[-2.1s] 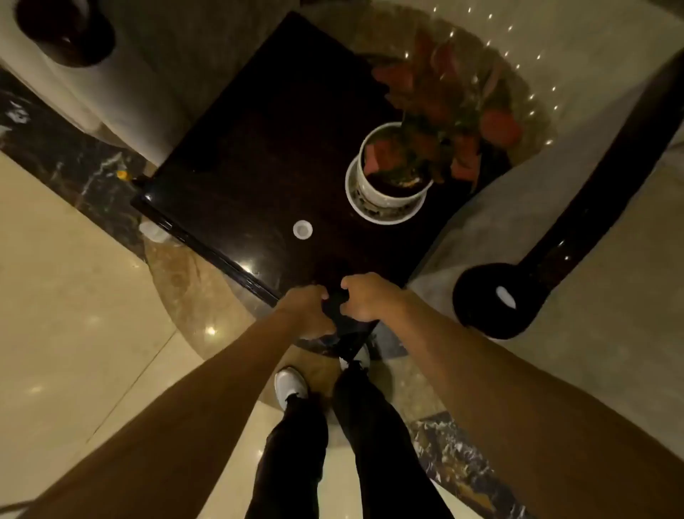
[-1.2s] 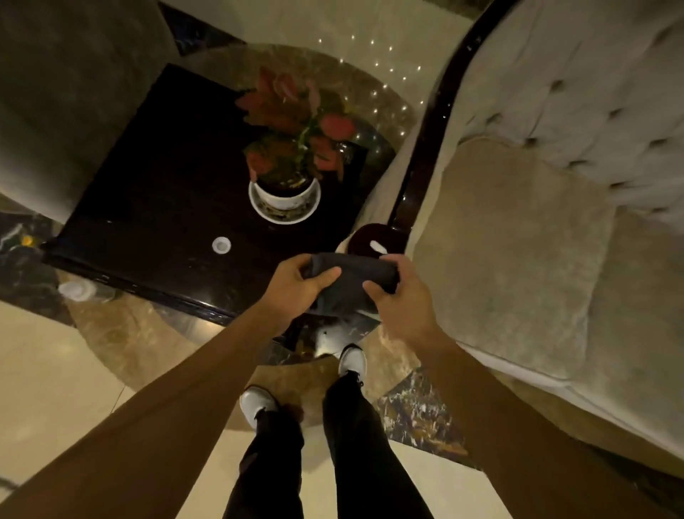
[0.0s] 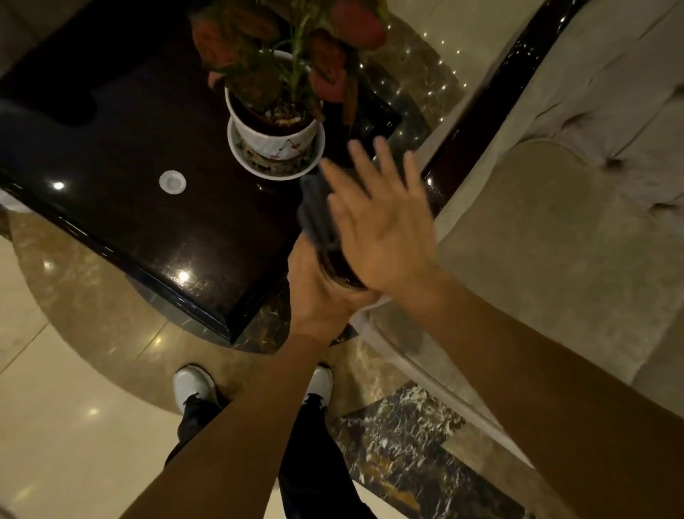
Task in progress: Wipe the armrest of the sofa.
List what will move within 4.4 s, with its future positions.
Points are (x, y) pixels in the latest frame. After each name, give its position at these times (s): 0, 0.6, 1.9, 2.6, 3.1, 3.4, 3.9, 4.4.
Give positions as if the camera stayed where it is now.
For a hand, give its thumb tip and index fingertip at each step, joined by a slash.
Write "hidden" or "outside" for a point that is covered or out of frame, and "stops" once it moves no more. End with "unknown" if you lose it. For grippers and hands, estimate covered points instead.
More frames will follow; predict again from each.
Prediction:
dark grey rag: (324, 209) (345, 240) (406, 192) outside outside outside outside outside
left hand: (387, 275)/(336, 213) (352, 258)/(333, 232) (413, 272)/(366, 176) (529, 88)/(491, 53) outside outside outside outside
right hand: (334, 196)/(326, 163) (318, 277)/(312, 239) (389, 239)/(376, 208) outside/(535, 1) outside outside outside outside

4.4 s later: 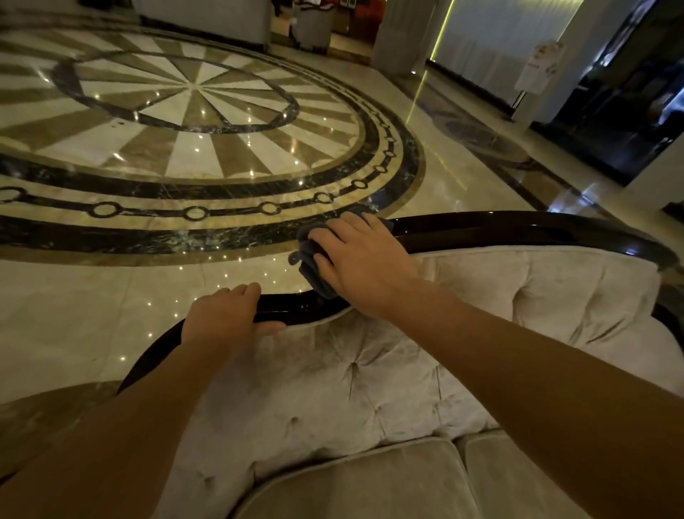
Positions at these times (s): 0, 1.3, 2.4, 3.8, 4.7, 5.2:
dark grey rag: (324, 251) (597, 228) hidden outside outside outside
left hand: (287, 322)/(254, 304) (605, 235)/(566, 216) (675, 261)/(647, 255) outside outside outside
right hand: (318, 254)/(316, 235) (620, 221)/(601, 214) (628, 269)/(608, 271) outside outside outside

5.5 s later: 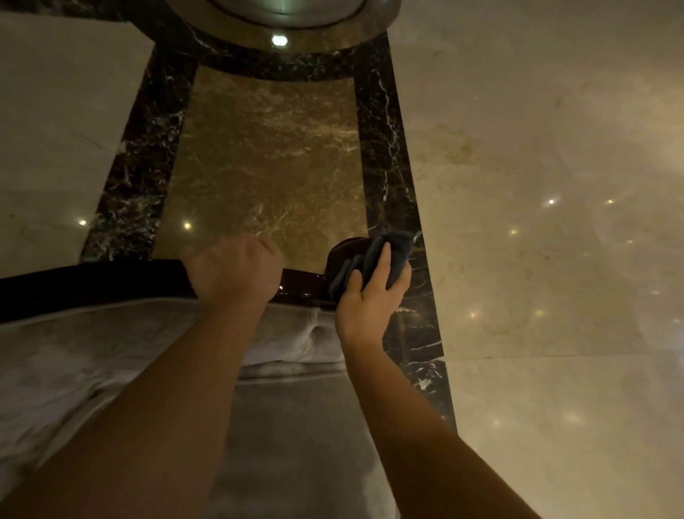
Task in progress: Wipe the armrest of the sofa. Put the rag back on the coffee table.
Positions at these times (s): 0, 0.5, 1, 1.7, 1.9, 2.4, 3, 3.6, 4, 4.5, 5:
dark grey rag: (376, 260) (349, 246) (374, 270) (310, 252) (313, 252) (385, 260) hidden hidden hidden hidden hidden
left hand: (255, 238)/(249, 275) (259, 234)/(250, 273) (263, 232)/(251, 274) (258, 232)/(252, 267) (253, 235)/(247, 274) (304, 246)/(257, 235) unknown
right hand: (355, 272)/(383, 246) (344, 249)/(331, 238) (341, 278)/(370, 256) (293, 252)/(318, 273) (300, 262)/(308, 268) (386, 284)/(370, 253) unknown

